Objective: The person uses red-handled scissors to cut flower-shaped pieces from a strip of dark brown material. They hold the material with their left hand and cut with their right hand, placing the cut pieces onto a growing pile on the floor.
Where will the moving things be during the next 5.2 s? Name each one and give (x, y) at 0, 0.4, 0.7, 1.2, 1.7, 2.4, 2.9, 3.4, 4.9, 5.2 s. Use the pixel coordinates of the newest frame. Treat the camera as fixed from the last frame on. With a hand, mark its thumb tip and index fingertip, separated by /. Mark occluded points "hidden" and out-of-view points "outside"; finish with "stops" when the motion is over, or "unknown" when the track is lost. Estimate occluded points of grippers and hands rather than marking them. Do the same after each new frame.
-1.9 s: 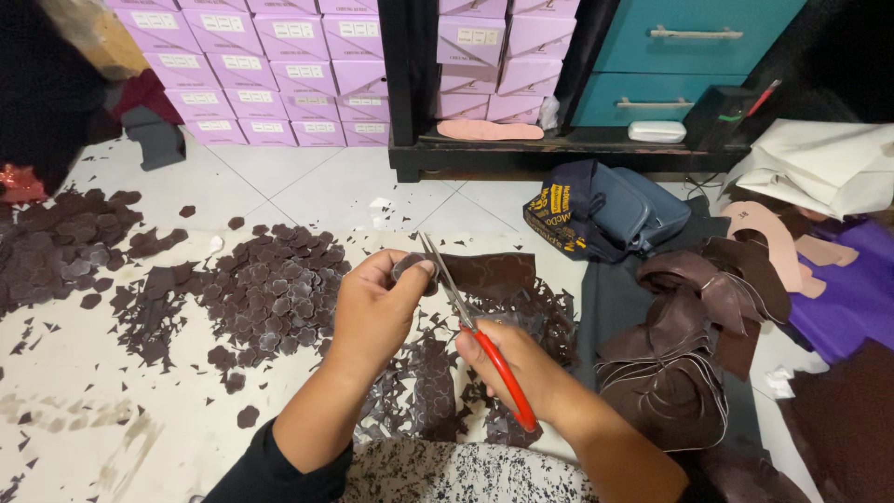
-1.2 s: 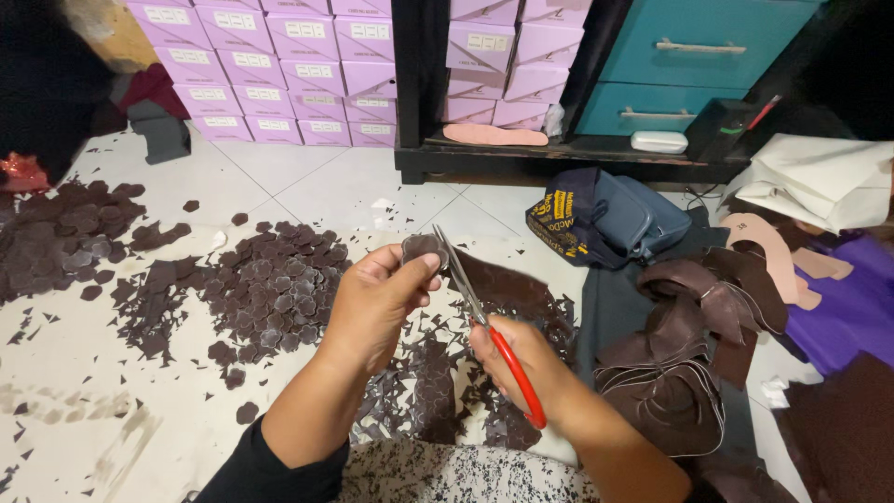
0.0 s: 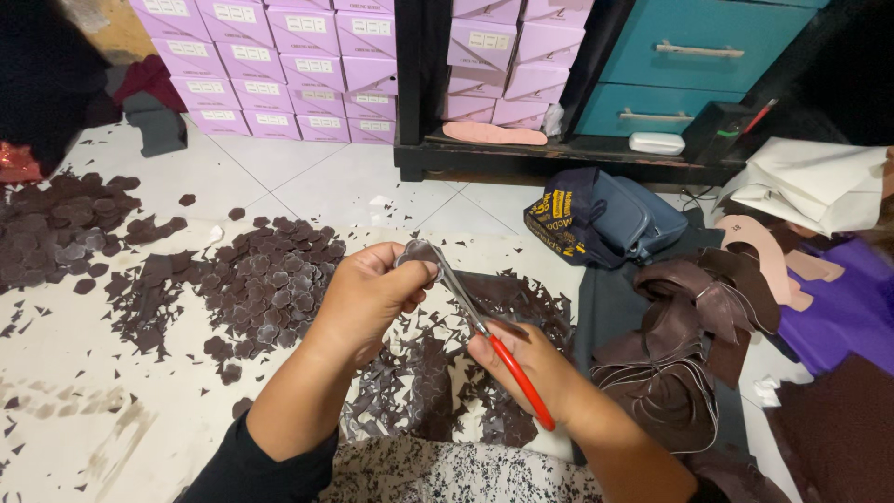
red-handled scissors: (483, 328) (482, 328) (482, 324) (483, 327) (490, 318) (494, 319) (497, 319) (488, 328) (493, 321) (548, 299)
small brown flower-shaped piece: (419, 257) (419, 257) (426, 262) (430, 263) (448, 266) (451, 271) (451, 276) (447, 276) (444, 280) (445, 270)
left hand: (431, 267)/(427, 274) (432, 267)/(432, 273) (438, 273)/(437, 277) (440, 272)/(441, 273) (452, 266)/(445, 271) (452, 264)/(453, 258) (452, 268)/(457, 268) (441, 268)/(447, 273) (442, 270)/(444, 276) (436, 262)/(438, 274)
right hand: (470, 339)/(462, 346) (469, 338)/(464, 349) (476, 339)/(487, 367) (473, 339)/(482, 362) (483, 326)/(485, 355) (484, 333)/(493, 355) (491, 333)/(492, 357) (492, 342)/(482, 369) (495, 328)/(496, 369) (497, 323)/(519, 323)

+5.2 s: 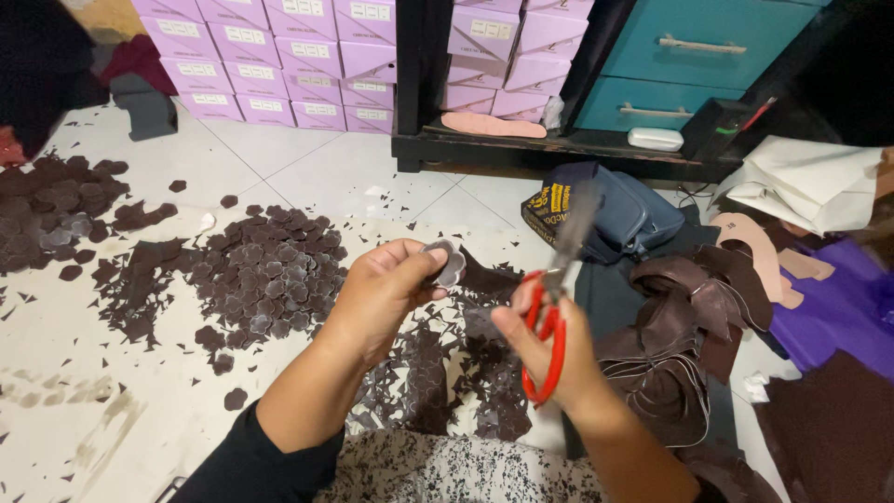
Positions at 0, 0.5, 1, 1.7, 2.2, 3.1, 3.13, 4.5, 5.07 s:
red-handled scissors: (550, 293) (539, 305) (533, 294) (545, 286) (545, 285) (550, 290) (541, 292) (492, 320) (492, 323)
small brown flower-shaped piece: (446, 263) (465, 291) (341, 242) hidden hidden hidden hidden hidden hidden
brown strip with flower outlines: hidden hidden hidden (493, 309) (487, 310) (451, 239) (447, 234) (450, 238) (446, 241)
left hand: (436, 254)/(439, 266) (460, 280)/(458, 293) (343, 233)/(340, 232) (501, 339)/(483, 279) (480, 300)/(484, 301) (440, 250)/(444, 243) (437, 247)/(440, 239) (445, 253)/(442, 243) (439, 252)/(435, 239)
right hand: (499, 317)/(520, 317) (492, 310)/(515, 275) (503, 309)/(522, 307) (502, 305)/(523, 304) (504, 307)/(522, 306) (509, 304)/(522, 307) (505, 308)/(517, 313) (479, 324)/(479, 352) (478, 326)/(482, 353)

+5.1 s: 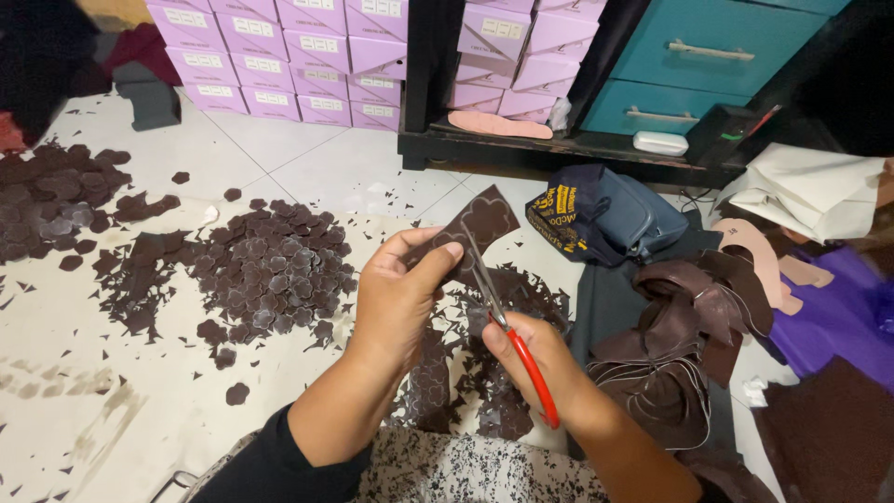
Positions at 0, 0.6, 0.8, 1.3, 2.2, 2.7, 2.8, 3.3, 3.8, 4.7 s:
brown strip with flower outlines: (460, 240) (474, 246) (471, 245) (478, 249) (469, 250) (472, 254) (472, 253) (469, 254) (469, 246) (466, 256)
left hand: (453, 251)/(448, 238) (470, 255)/(462, 251) (467, 255)/(460, 251) (470, 259)/(464, 254) (460, 260)/(452, 253) (462, 264)/(457, 255) (462, 263)/(457, 254) (457, 262)/(452, 253) (471, 260)/(457, 234) (469, 257)/(473, 265)

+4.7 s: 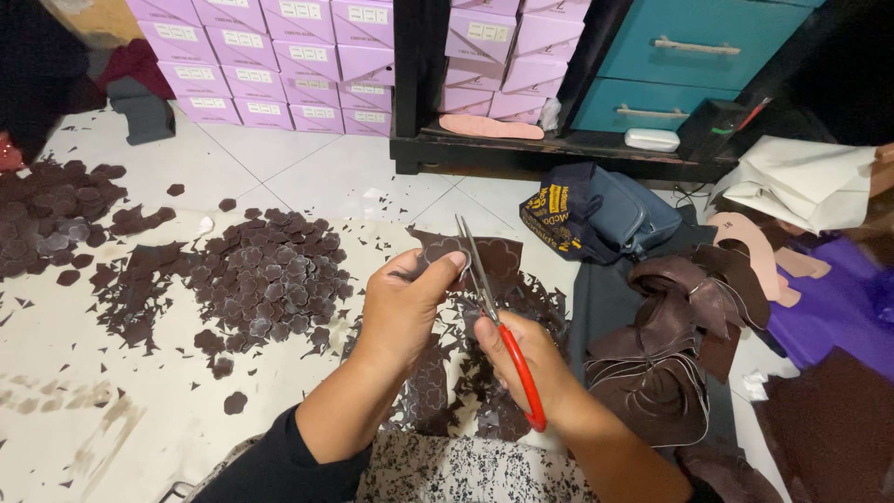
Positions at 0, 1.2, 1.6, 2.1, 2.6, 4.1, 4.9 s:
red-handled scissors: (494, 317) (494, 318) (494, 318) (495, 319) (496, 323) (499, 315) (547, 292)
brown strip with flower outlines: (453, 257) (437, 247) (436, 248) (434, 249) (429, 247) (450, 258) (475, 309)
left hand: (455, 258)/(459, 266) (451, 257)/(460, 258) (446, 257)/(456, 262) (447, 258)/(457, 263) (442, 258)/(453, 259) (457, 258)/(461, 273) (486, 329)/(469, 322)
right hand: (482, 321)/(483, 351) (482, 324)/(490, 355) (483, 328)/(493, 355) (479, 327)/(489, 354) (481, 330)/(501, 360) (494, 321)/(492, 356) (491, 318)/(517, 307)

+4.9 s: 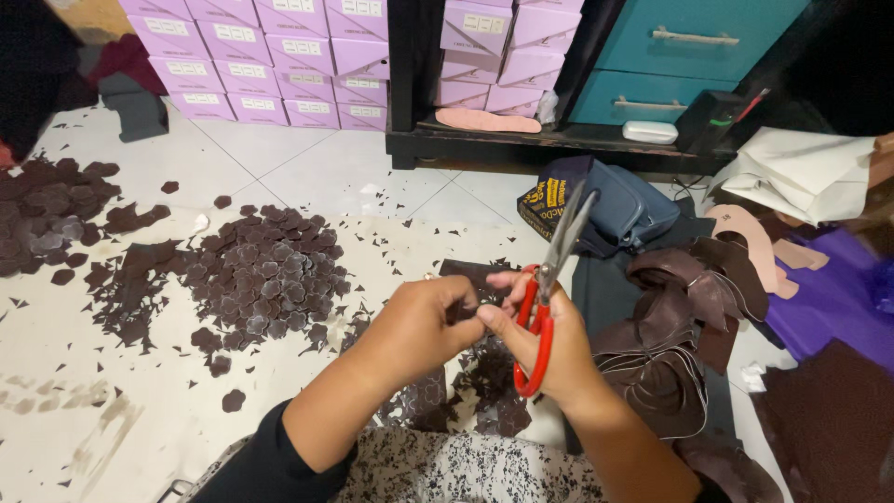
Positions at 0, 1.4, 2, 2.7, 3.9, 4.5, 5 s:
red-handled scissors: (543, 286) (585, 272) (577, 283) (495, 320) (482, 322) stops
brown strip with flower outlines: (471, 305) (493, 293) (486, 291) (440, 256) (437, 252) stops
left hand: (482, 325)/(465, 318) (467, 287)/(488, 296) (498, 310)/(489, 295) (449, 262)/(451, 264) (451, 260)/(448, 262) (447, 259)/(438, 247) (450, 265)/(444, 249)
right hand: (487, 314)/(513, 302) (524, 286)/(543, 287) (515, 298)/(536, 296) (464, 343)/(474, 344) (458, 329)/(460, 344) (467, 328)/(476, 352) (469, 332)/(481, 351)

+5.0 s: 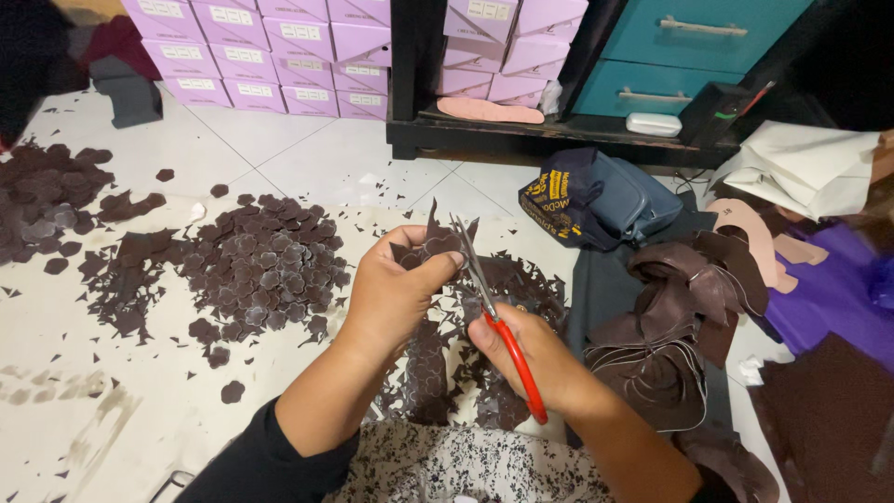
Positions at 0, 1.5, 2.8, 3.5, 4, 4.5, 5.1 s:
left hand: (456, 255)/(449, 239) (447, 256)/(444, 246) (447, 245)/(432, 247) (446, 247)/(431, 250) (446, 246)/(431, 238) (436, 233)/(426, 229) (442, 240)/(430, 231)
right hand: (474, 323)/(486, 343) (478, 332)/(483, 341) (499, 323)/(491, 351) (489, 316)/(484, 345) (495, 314)/(493, 348) (485, 317)/(493, 352) (486, 316)/(489, 351)

